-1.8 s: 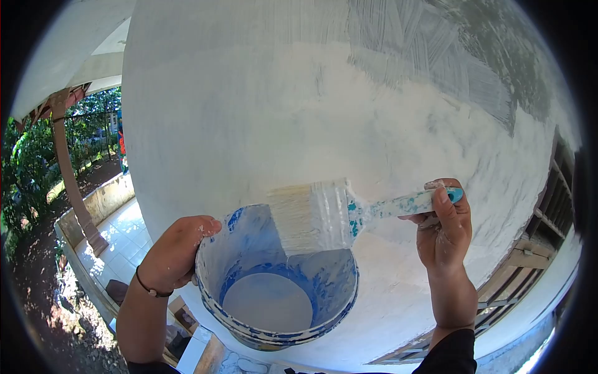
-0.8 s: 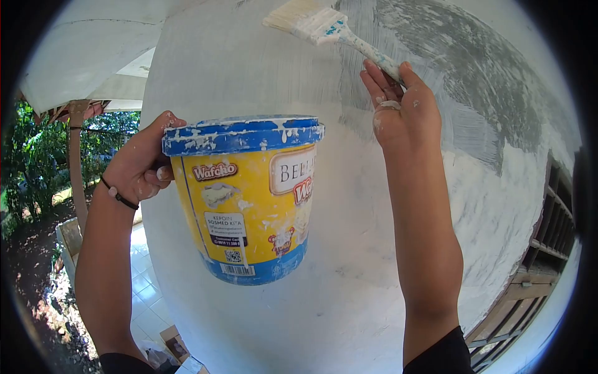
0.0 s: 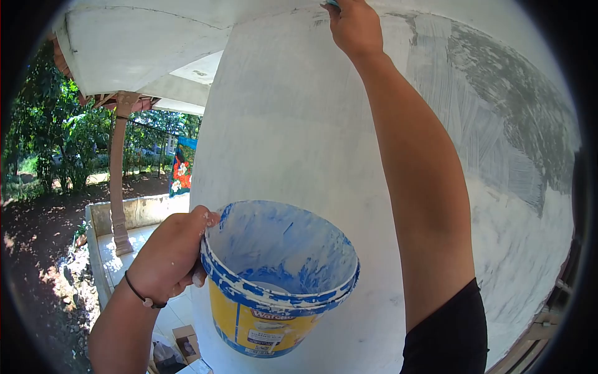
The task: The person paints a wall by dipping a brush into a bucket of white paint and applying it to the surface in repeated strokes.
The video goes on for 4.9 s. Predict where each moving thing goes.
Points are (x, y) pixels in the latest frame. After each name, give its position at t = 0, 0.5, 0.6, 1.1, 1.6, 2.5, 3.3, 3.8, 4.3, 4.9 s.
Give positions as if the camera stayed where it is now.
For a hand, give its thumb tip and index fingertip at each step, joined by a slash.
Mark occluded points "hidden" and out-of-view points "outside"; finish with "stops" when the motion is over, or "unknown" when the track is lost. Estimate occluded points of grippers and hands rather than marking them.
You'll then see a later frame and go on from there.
blue and yellow paint bucket: (277, 279) (277, 291) (277, 290) (279, 284) (296, 282) (304, 281) (309, 292) (331, 292) (320, 285) (307, 269)
wide paintbrush with teal handle: (332, 4) (306, 31) (297, 23) (304, 26) (318, 16) (295, 66) (354, 5) (360, 6) (352, 7) (318, 12)
left hand: (209, 212)/(216, 241) (212, 234)/(222, 257) (212, 236)/(223, 257) (217, 229)/(223, 253) (232, 222)/(241, 245) (245, 222)/(247, 249) (248, 227)/(253, 253) (275, 223)/(280, 248) (264, 226)/(266, 253) (248, 214)/(249, 241)
right hand: (334, 2)/outside (280, 48)/(277, 45) (274, 43)/(270, 40) (280, 48)/(278, 43) (293, 37)/(293, 33) (266, 94)/(265, 89) (340, 24)/(329, 20) (356, 25)/(348, 21) (333, 20)/(323, 14) (291, 22)/(283, 20)

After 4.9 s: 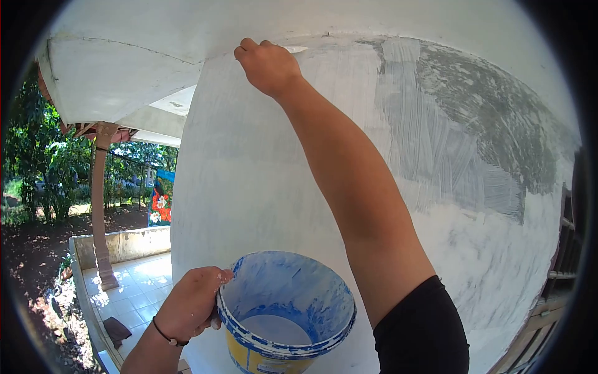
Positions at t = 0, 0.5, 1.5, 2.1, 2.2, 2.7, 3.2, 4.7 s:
blue and yellow paint bucket: (286, 313) (289, 309) (308, 320) (312, 329) (311, 332) (306, 346) (322, 346) (332, 358)
wide paintbrush with teal handle: (284, 50) (257, 47) hidden (366, 42) (355, 32) (361, 28) (353, 41) (391, 58)
left hand: (225, 267)/(229, 292) (231, 271)/(236, 293) (252, 276)/(255, 298) (257, 288)/(255, 310) (255, 291)/(252, 313) (250, 303)/(250, 325) (271, 307)/(269, 327) (283, 316)/(282, 334)
right hand: (257, 63)/(249, 61) (235, 65)/(230, 66) (338, 15)/(340, 11) (363, 33)/(363, 29) (351, 15)/(352, 11) (361, 13)/(362, 8) (348, 19)/(349, 16) (384, 31)/(387, 27)

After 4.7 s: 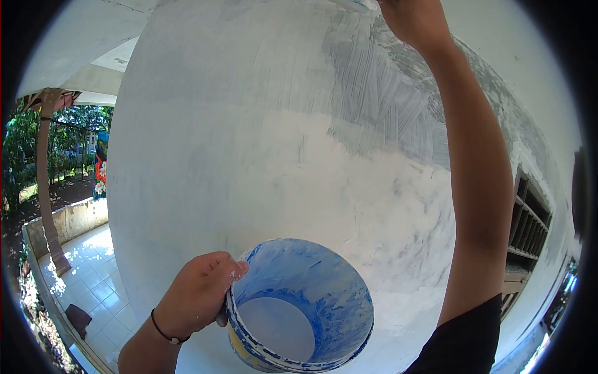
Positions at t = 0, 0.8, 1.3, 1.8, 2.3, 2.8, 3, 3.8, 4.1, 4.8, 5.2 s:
blue and yellow paint bucket: (299, 307) (289, 289) (322, 284) (325, 296) (332, 311) (373, 291) (372, 293) (351, 289) (354, 289) (355, 296) (351, 303)
wide paintbrush with teal handle: (366, 4) outside (392, 11) (405, 25) (403, 31) (419, 28) (433, 53) (446, 31) (431, 35) (423, 42) (419, 31)
left hand: (239, 261)/(240, 285) (222, 248)/(227, 270) (259, 247)/(261, 270) (260, 265)/(262, 287) (269, 277)/(270, 300) (318, 242)/(313, 268) (318, 244)/(313, 270) (293, 244)/(289, 269) (298, 245)/(297, 268) (300, 258)/(299, 279) (298, 267)/(297, 287)
right hand: outside (345, 13)/(335, 5) (396, 30)/(392, 20) (409, 32)/(412, 25) (407, 36)/(412, 30) (419, 30)/(422, 25) (438, 57)/(442, 49) (469, 16)/(471, 27) (464, 19)/(466, 29) (441, 4)/(447, 14) (419, 29)/(424, 26)

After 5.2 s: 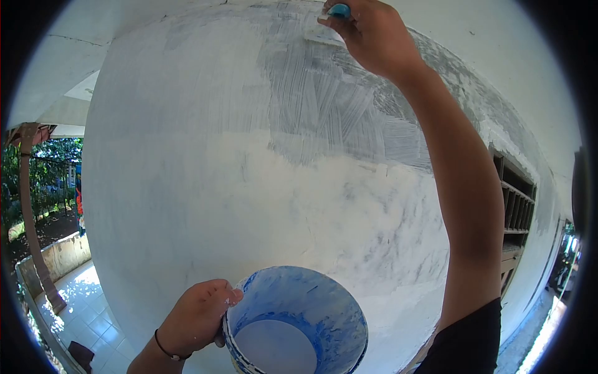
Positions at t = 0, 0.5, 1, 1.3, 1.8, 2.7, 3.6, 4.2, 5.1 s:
blue and yellow paint bucket: (295, 322) (321, 352) (337, 367) (350, 371) outside outside outside outside outside
wide paintbrush with teal handle: (331, 21) (353, 273) (405, 324) (379, 362) outside outside (347, 366) (355, 361) (346, 365)
left hand: (234, 290)/(238, 308) (264, 329)/(263, 345) (298, 361)/(287, 371) (323, 373)/outside outside outside outside outside outside
right hand: (330, 18)/(335, 13) (360, 299)/(376, 285) (462, 305)/(457, 297) (404, 368)/(401, 361) outside outside (387, 348)/(385, 345) (399, 341)/(395, 338) (386, 348)/(384, 344)

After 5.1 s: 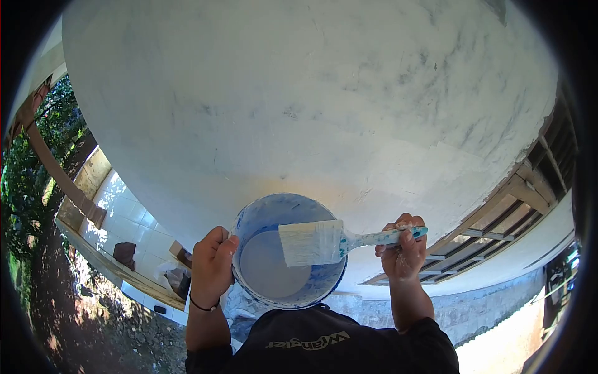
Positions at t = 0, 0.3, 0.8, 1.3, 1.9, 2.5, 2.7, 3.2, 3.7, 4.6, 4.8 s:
blue and yellow paint bucket: (289, 252) (282, 251) (267, 247) (258, 244) (234, 251) (218, 262) (211, 263) (173, 258) (179, 256) (195, 276) (193, 277)
wide paintbrush with teal handle: (349, 241) (352, 229) (337, 227) (331, 220) (300, 210) (289, 220) (276, 216) (239, 170) (158, 7) (138, 111) (94, 100)
left hand: (233, 238)/(223, 256) (229, 237)/(218, 255) (207, 230)/(199, 249) (200, 227)/(193, 246) (183, 238)/(178, 258) (172, 253)/(169, 272) (165, 256)/(164, 274) (128, 255)/(133, 273) (139, 254)/(143, 273) (162, 285)/(165, 299) (160, 284)/(163, 296)
right hand: (405, 233)/(403, 226) (403, 227)/(401, 220) (401, 224)/(399, 218) (390, 214)/(386, 204) (349, 203)/(340, 201) (338, 210)/(325, 208) (323, 211)/(312, 210) (311, 158)/(297, 153) outside (134, 115)/(131, 105) (96, 109)/(94, 103)

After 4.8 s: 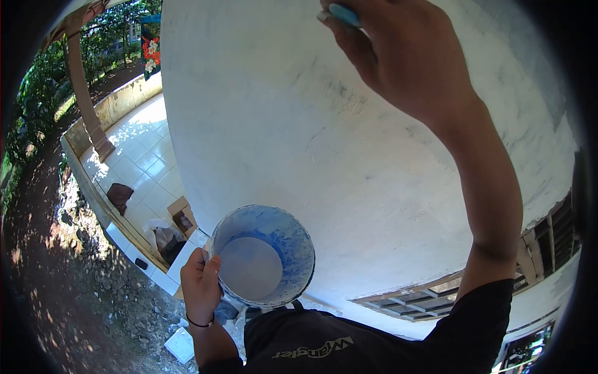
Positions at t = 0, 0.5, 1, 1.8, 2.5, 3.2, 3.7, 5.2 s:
blue and yellow paint bucket: (261, 256) (255, 266) (259, 266) (280, 263) (299, 261) (316, 259) (325, 259) (346, 266)
wide paintbrush with teal handle: (338, 15) (265, 155) (296, 84) (314, 75) (444, 15) (444, 83) (445, 36) hidden
left hand: (214, 255)/(212, 269) (210, 267)/(206, 280) (216, 265)/(208, 277) (236, 253)/(227, 266) (260, 250)/(248, 262) (275, 246)/(261, 258) (280, 243)/(266, 255) (306, 246)/(289, 257)
right hand: (328, 24)/(339, 18) (263, 173)/(264, 163) (262, 123)/(268, 121) (296, 119)/(301, 104) outside (440, 87)/(450, 85) (414, 66)/(426, 65) unknown

